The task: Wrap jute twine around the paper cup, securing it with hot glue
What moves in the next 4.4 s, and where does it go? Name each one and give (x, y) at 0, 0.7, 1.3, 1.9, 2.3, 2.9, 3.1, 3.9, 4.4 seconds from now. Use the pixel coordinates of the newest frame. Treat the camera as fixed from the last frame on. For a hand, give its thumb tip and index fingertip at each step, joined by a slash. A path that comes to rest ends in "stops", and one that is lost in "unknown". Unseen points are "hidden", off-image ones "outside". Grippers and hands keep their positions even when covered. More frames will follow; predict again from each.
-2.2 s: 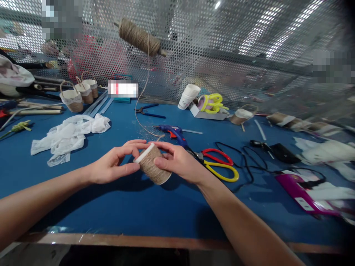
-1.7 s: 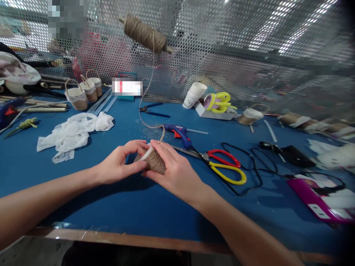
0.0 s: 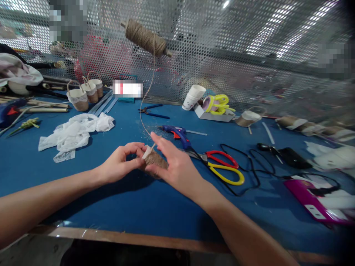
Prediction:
twine-wrapped paper cup: (154, 160) (164, 181) (158, 163) (153, 155) (152, 157) (150, 156) (150, 156) (153, 158) (154, 158)
blue hot glue gun: (179, 134) (179, 134) (185, 122) (191, 153) (185, 161) (183, 165) (183, 166) (191, 158) (193, 157)
jute twine strand: (140, 111) (132, 115) stops
left hand: (145, 162)/(140, 164) (151, 175)/(148, 178) (146, 160)/(143, 163) (143, 154)/(142, 156) (142, 156)/(142, 157) (143, 155)/(142, 157) (144, 155)/(142, 158) (142, 157)/(141, 160) (141, 158)/(141, 161)
right hand: (147, 165)/(149, 135) (144, 133)/(145, 140) (188, 135)/(190, 124) (177, 162)/(181, 170) (175, 168)/(175, 170) (173, 171)/(172, 171) (172, 171)/(175, 173) (177, 168)/(177, 172) (179, 163)/(178, 169)

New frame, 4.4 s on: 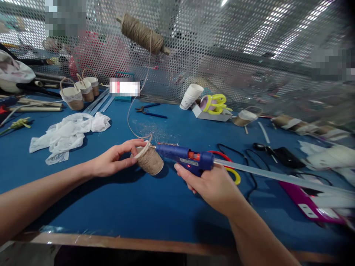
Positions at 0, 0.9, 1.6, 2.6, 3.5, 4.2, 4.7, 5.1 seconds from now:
blue hot glue gun: (190, 159) (188, 159) (180, 170) (189, 158) (181, 168) (188, 155) (190, 133) (174, 130)
right hand: (176, 165)/(175, 171) (175, 166)/(176, 173) (175, 178)/(167, 177) (176, 164)/(179, 174) (168, 175)/(172, 183) (175, 161)/(180, 172) (183, 138)/(186, 143) (173, 130)/(180, 137)

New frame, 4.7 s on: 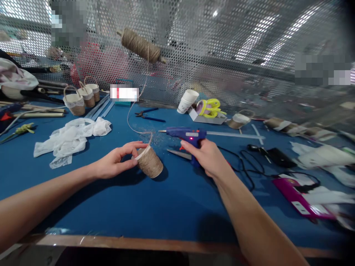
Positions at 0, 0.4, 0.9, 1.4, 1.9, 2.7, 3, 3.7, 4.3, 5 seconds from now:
twine-wrapped paper cup: (150, 163) (151, 165) (152, 166) (149, 167) (151, 168) (154, 170) (153, 170) (146, 170) (148, 171) (147, 168)
blue hot glue gun: (187, 136) (173, 133) (176, 137) stops
jute twine strand: (128, 118) (128, 118) (127, 116) (136, 110) (139, 110) (144, 111) (144, 111) (136, 117) (136, 115) (133, 107)
left hand: (138, 161)/(136, 164) (138, 161)/(136, 164) (140, 164)/(137, 167) (138, 163)/(138, 165) (140, 164)/(138, 167) (141, 167)/(138, 171) (139, 168)/(138, 170) (145, 171)/(144, 169) stops
right hand: (181, 141)/(184, 145) (171, 133)/(178, 140) (145, 140)/(144, 146) (156, 136)/(156, 138) (160, 141)/(160, 142) (154, 147)/(156, 149) (155, 146)/(157, 153) (149, 155)/(149, 160) (151, 155)/(151, 158) (151, 157)/(152, 162)

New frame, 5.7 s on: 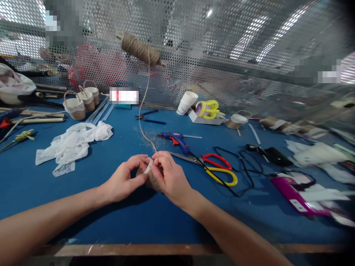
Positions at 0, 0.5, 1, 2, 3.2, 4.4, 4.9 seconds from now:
twine-wrapped paper cup: (153, 175) (154, 179) (160, 177) (150, 161) stops
blue hot glue gun: (177, 140) (177, 140) (171, 138) (187, 160) (182, 176) (188, 172) (189, 171)
left hand: (149, 174)/(145, 177) (149, 177)/(145, 179) (151, 178)/(147, 181) (143, 160)/(138, 163) (143, 162)/(140, 165) stops
right hand: (154, 165)/(154, 167) (146, 163)/(136, 159) (164, 131)/(165, 138) (172, 167)/(174, 173) (176, 178)/(176, 182) (180, 176)/(178, 181) (180, 177)/(181, 186)

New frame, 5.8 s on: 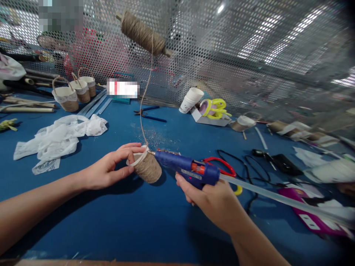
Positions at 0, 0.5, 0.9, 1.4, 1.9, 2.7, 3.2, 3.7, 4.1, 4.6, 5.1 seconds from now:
blue hot glue gun: (192, 168) (191, 173) (181, 183) (193, 171) (193, 172) (193, 172) (190, 164) (193, 171) (191, 173) (191, 131) (171, 137)
right hand: (190, 183)/(171, 183) (179, 183)/(177, 192) (175, 190)/(172, 192) (186, 180)/(174, 185) (184, 186)/(172, 190) (179, 182)/(184, 198) (174, 171)/(184, 190) (179, 181)/(192, 200) (177, 181)/(182, 193) (186, 135)/(189, 144) (162, 130)/(162, 144)

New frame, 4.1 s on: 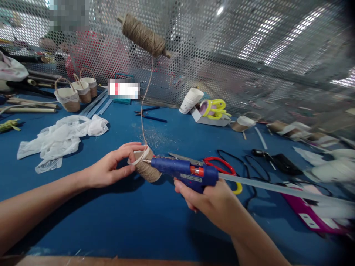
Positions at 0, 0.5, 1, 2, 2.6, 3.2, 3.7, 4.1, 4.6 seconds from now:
twine-wrapped paper cup: (148, 165) (147, 165) (148, 167) (149, 175) (152, 177) (153, 177) (148, 174) (148, 176) (148, 177)
blue hot glue gun: (191, 171) (191, 130) (171, 136) (182, 138) stops
left hand: (135, 166)/(134, 169) (135, 165)/(132, 168) (135, 167)/(132, 170) (139, 171)/(134, 173) (139, 174)/(134, 176) (138, 178)/(134, 179) (146, 183)/(143, 175) (145, 180)/(142, 178) (145, 182)/(142, 181)
right hand: (177, 179)/(183, 191) (186, 134)/(189, 144) (162, 130)/(163, 143) (164, 140)/(162, 145) (157, 145)/(156, 149) (154, 149)/(155, 159) (151, 155)/(152, 161) stops

